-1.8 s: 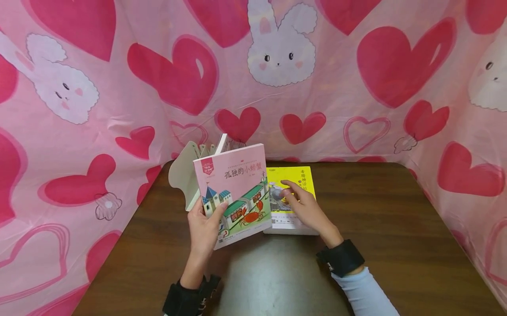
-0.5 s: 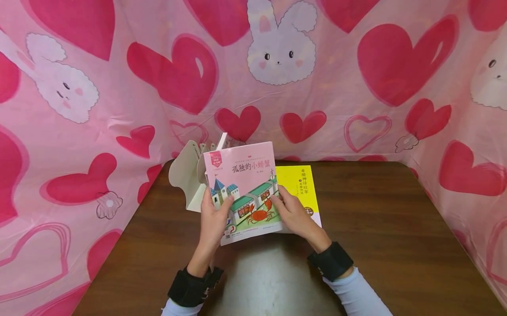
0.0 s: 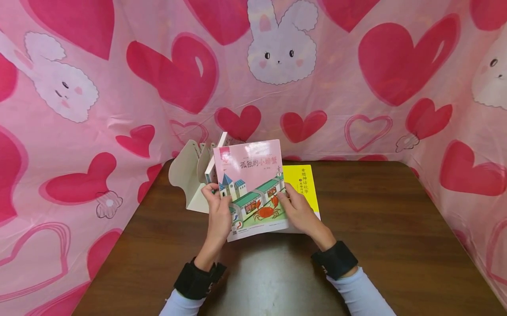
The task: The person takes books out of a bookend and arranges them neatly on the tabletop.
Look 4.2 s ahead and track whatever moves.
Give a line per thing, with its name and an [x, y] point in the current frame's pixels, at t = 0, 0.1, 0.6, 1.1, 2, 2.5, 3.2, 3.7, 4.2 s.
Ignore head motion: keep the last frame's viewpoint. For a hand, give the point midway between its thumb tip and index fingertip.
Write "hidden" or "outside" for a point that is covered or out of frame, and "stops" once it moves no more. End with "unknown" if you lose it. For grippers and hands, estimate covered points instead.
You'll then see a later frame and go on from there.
pink book with crab cover: [252, 189] [254, 189] [261, 188] [267, 186] [277, 184] [281, 185] [286, 186] [288, 187] [290, 188]
left hand: [221, 192] [223, 190] [233, 187] [242, 188] [251, 186] [255, 186] [260, 186] [262, 186] [265, 188]
right hand: [275, 191] [277, 191] [283, 188] [289, 187] [299, 186] [301, 187] [305, 188] [308, 187] [309, 189]

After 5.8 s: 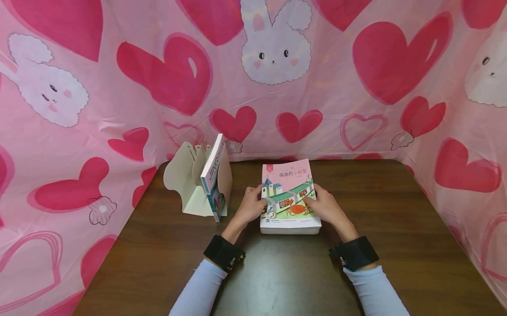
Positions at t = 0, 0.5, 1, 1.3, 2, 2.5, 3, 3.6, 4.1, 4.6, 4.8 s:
left hand: [264, 193] [264, 193] [264, 193] [264, 193] [263, 197] [251, 208] [231, 217] [212, 199] [215, 191] stops

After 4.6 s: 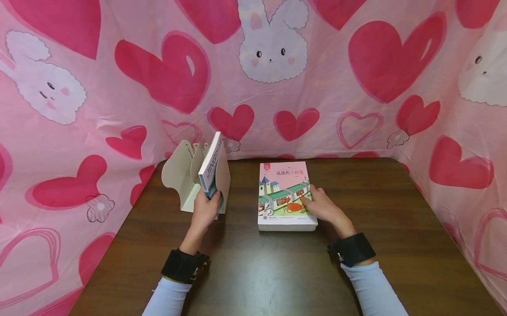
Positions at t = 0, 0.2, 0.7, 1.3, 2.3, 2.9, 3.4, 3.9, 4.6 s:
teal and white JINGDIAN book: [210, 175] [209, 177] [207, 181] [205, 183] [204, 186] [202, 190] [200, 191] [198, 195] [197, 200]
left hand: [214, 186] [214, 187] [211, 191] [208, 193] [207, 195] [203, 199] [201, 201] [199, 206] [197, 211]

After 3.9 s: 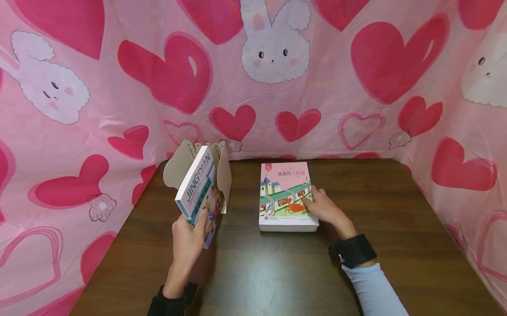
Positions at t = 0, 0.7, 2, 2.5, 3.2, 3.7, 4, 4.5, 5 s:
teal and white JINGDIAN book: [200, 195] [198, 200] [197, 208] [198, 209] [199, 200] [203, 197] [206, 196] [209, 195] [211, 193]
left hand: [200, 206] [199, 211] [196, 222] [195, 219] [193, 213] [195, 209] [198, 205] [200, 200] [200, 197]

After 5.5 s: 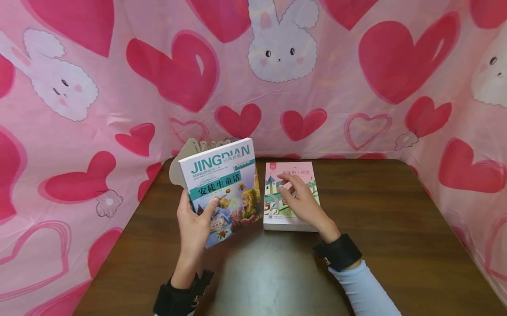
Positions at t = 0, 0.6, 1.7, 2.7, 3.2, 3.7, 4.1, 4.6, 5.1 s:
teal and white JINGDIAN book: [223, 191] [228, 191] [235, 191] [244, 190] [251, 189] [255, 187] [259, 187] [263, 187] [268, 186]
left hand: [208, 192] [212, 189] [217, 187] [226, 186] [233, 188] [237, 185] [242, 183] [245, 182] [248, 181]
right hand: [278, 184] [260, 186] [263, 187] [271, 186] [275, 187] [279, 187] [283, 186] [286, 186] [290, 187]

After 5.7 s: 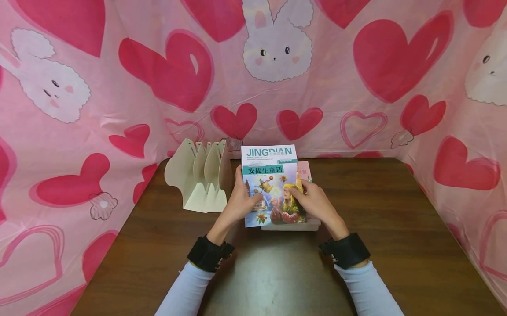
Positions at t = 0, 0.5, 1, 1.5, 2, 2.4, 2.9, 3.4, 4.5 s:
teal and white JINGDIAN book: [273, 184] [278, 185] [283, 185] [285, 186] [287, 187] stops
left hand: [252, 179] [257, 180] [263, 179] [266, 180] [267, 181] stops
right hand: [293, 187] [298, 189] [301, 189] [304, 189] [307, 188] stops

